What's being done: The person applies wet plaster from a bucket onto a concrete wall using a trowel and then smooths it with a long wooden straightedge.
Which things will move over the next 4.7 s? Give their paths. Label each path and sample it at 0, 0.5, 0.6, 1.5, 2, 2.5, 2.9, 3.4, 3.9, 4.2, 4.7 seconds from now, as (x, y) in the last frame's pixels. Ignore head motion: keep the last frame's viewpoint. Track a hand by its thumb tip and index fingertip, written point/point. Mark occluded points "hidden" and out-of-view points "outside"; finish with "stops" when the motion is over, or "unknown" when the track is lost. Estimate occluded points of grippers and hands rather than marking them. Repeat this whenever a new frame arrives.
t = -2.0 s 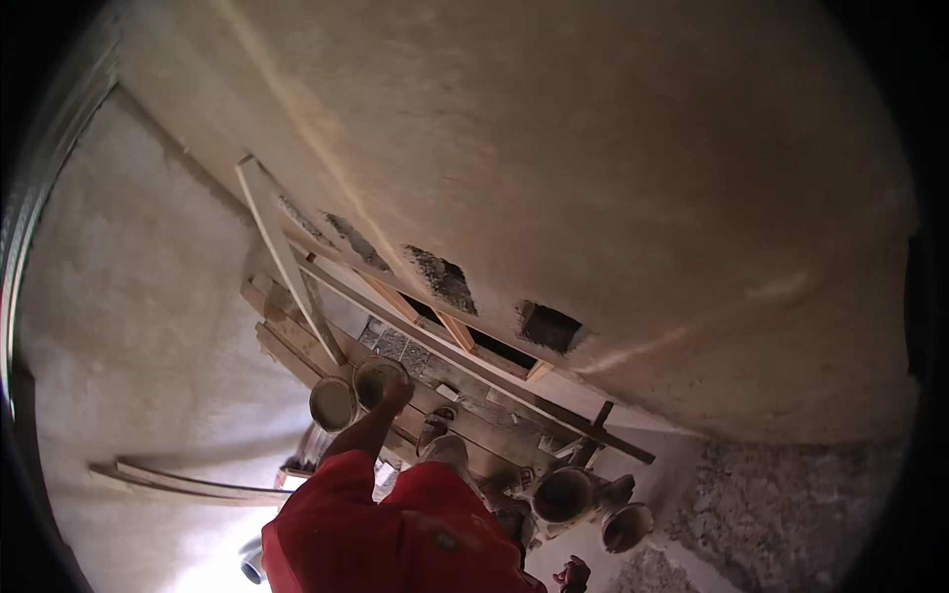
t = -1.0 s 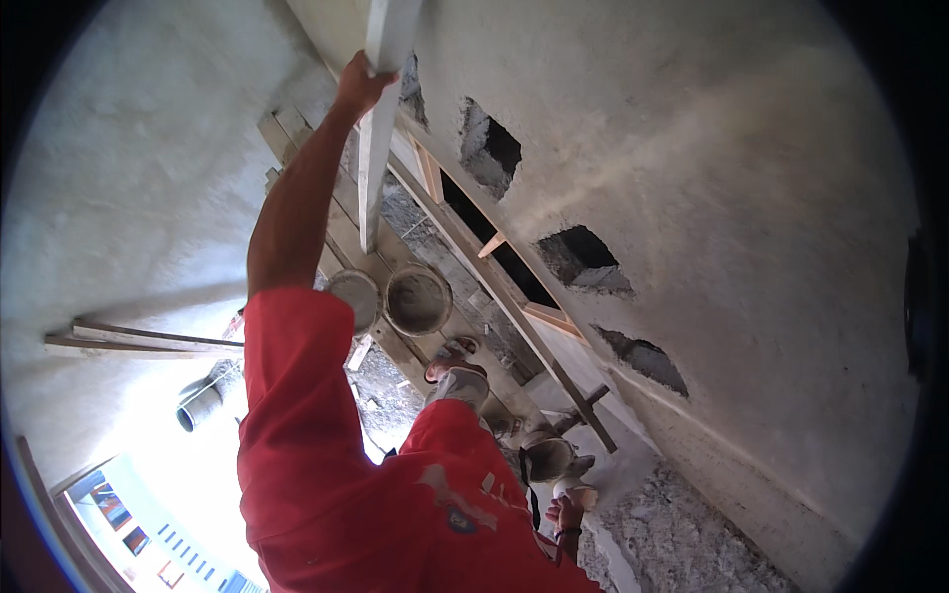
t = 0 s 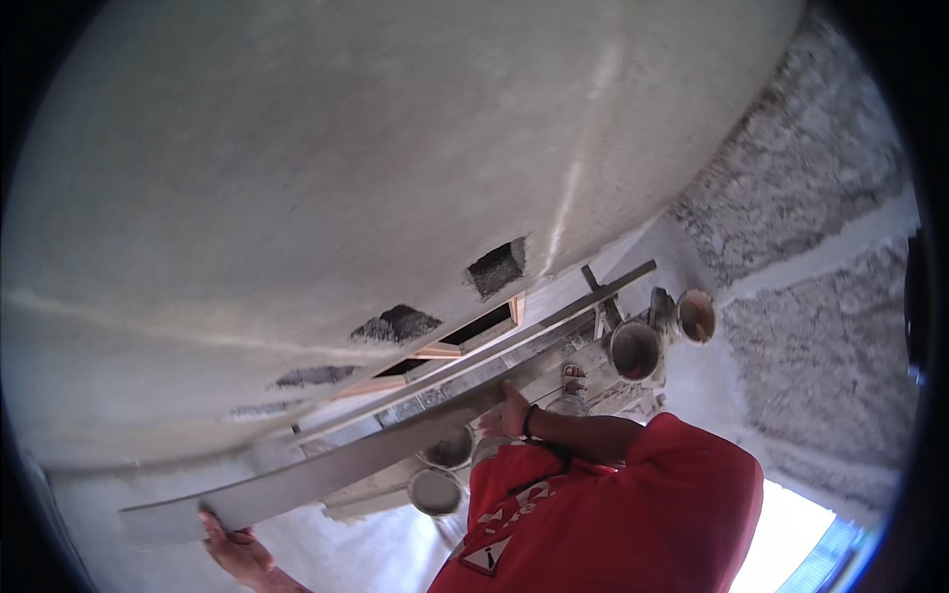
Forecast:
long pale straightedge: (356, 460) (508, 356) (524, 337) (545, 253) (590, 225) (600, 215) (599, 202) (591, 189) (570, 180) (549, 168) (511, 212)
left hand: (199, 508)/(203, 494) (302, 409)/(310, 400) (331, 393)/(339, 386) (401, 295)/(401, 295) (435, 283)/(439, 281) (436, 285)/(441, 281) (415, 289)/(424, 281) (372, 291)/(382, 283) (320, 300)/(332, 289) (280, 314)/(294, 300) (234, 363)/(247, 342)
right hand: (506, 381)/(491, 401) (605, 320)/(592, 317) (609, 308)/(600, 307) (578, 256)/(568, 258) (626, 222)/(620, 224) (650, 202)/(645, 202) (660, 180)/(657, 179) (663, 158)/(659, 158) (656, 136)/(651, 135) (642, 116)/(638, 119) (602, 155)/(603, 154)

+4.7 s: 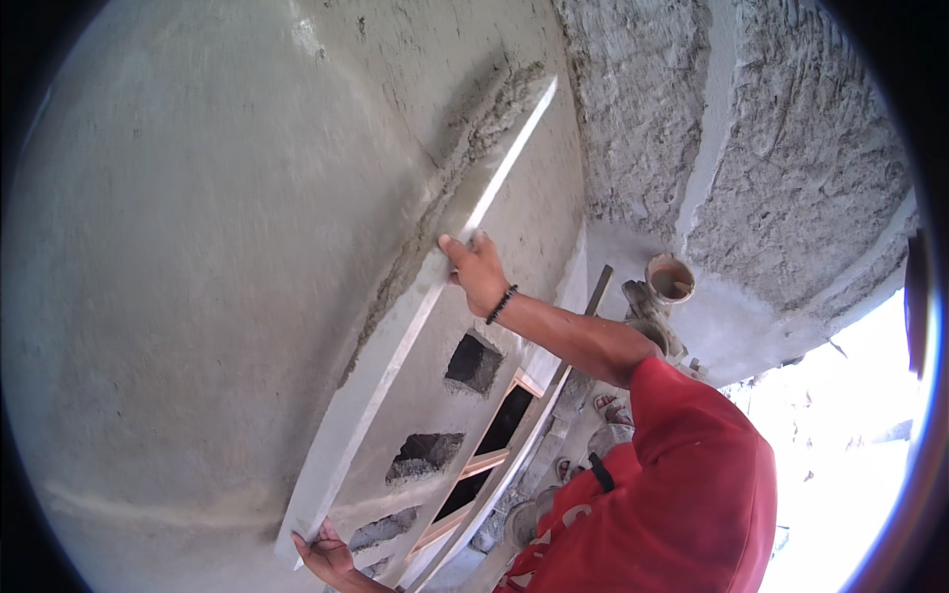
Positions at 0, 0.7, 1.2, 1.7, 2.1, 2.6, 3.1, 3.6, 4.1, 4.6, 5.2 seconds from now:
long pale straightedge: (400, 323) (521, 416) (570, 377) (607, 340) (600, 340) (599, 340) (535, 385) (509, 345) (504, 298) (501, 258) (492, 246)
left hand: (292, 534)/(297, 517) (340, 553)/(341, 529) (481, 414)/(465, 400) (646, 304)/(620, 287) (649, 282)/(612, 266) (661, 279)/(624, 250) (522, 340)/(445, 324) (363, 487)/(365, 477) (385, 434)/(388, 431) (371, 447)/(379, 442) (362, 441)/(377, 438)
right hand: (447, 240)/(452, 237) (580, 364)/(573, 364) (623, 361)/(611, 360) (643, 349)/(633, 352) (636, 354)/(633, 351) (648, 352)/(642, 331) (619, 347)/(602, 358) (559, 278)/(550, 285) (547, 240)/(543, 247) (537, 191)/(539, 197) (540, 166)/(535, 177)

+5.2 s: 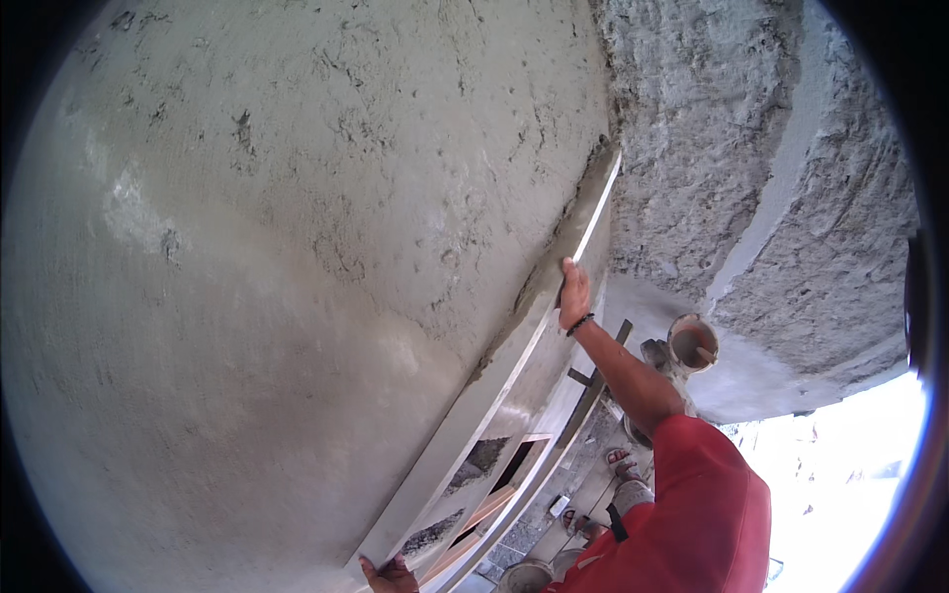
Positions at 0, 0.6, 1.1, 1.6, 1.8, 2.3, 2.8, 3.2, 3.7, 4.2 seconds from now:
long pale straightedge: (501, 368) (476, 380) (407, 399) (328, 427) (305, 424) (312, 467) (502, 524) (545, 535) (600, 487) (739, 434)
left hand: (357, 556)/(372, 551) (342, 564)/(349, 550) outside/(290, 592) outside outside outside outside outside (533, 584)/(508, 567) (729, 464)/(724, 426)
right hand: (569, 258)/(559, 265) (569, 221)/(556, 230) (502, 221)/(497, 235) (399, 275)/(411, 285) (341, 314)/(382, 307) (318, 462)/(366, 418) (579, 470)/(570, 464) (620, 461)/(601, 467) (648, 439)/(636, 441) (676, 461)/(670, 465)

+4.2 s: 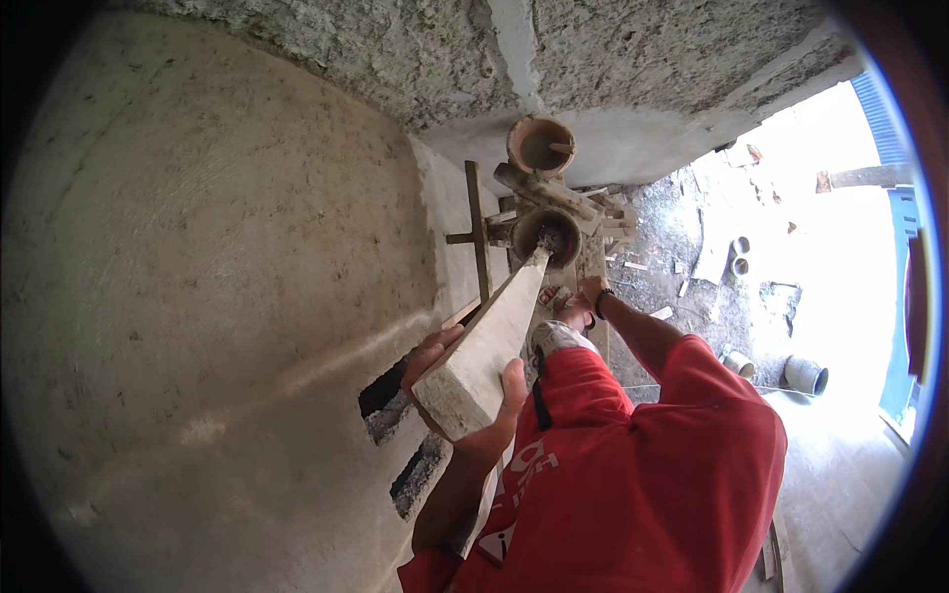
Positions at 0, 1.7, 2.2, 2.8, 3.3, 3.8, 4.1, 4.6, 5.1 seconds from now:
long pale straightedge: (497, 326) (483, 291) (400, 392) (400, 483) (363, 370) (342, 340) (280, 342) (187, 363) (211, 374)
left hand: (513, 362)/(442, 345) (482, 341)/(401, 298) (388, 458)/(290, 415) outside (378, 550)/(379, 541) (375, 534)/(376, 521) (353, 546)/(367, 533) (326, 561)/(327, 544) (342, 585)/(350, 574)
right hand: (577, 280)/(576, 285) (569, 287)/(560, 254) (558, 269)/(557, 265) (462, 289)/(448, 300) (369, 252)/(368, 254) (332, 230)/(336, 229) (252, 211)/(260, 206) (118, 202)/(134, 191) (155, 268)/(165, 250)

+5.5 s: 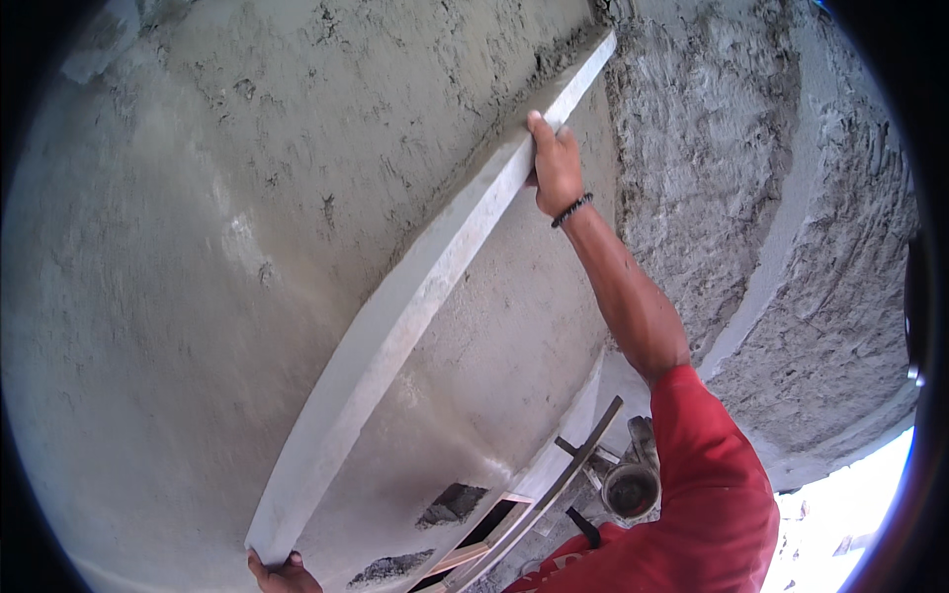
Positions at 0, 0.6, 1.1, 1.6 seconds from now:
long pale straightedge: (415, 285) (420, 350) (330, 221) (346, 255)
left hand: (239, 551)/(256, 542) (238, 578)/(253, 574) (192, 540)/(205, 528) (195, 562)/(199, 546)
right hand: (534, 117)/(528, 135) (501, 233)/(501, 237) (501, 8)/(497, 31) (480, 77)/(476, 103)

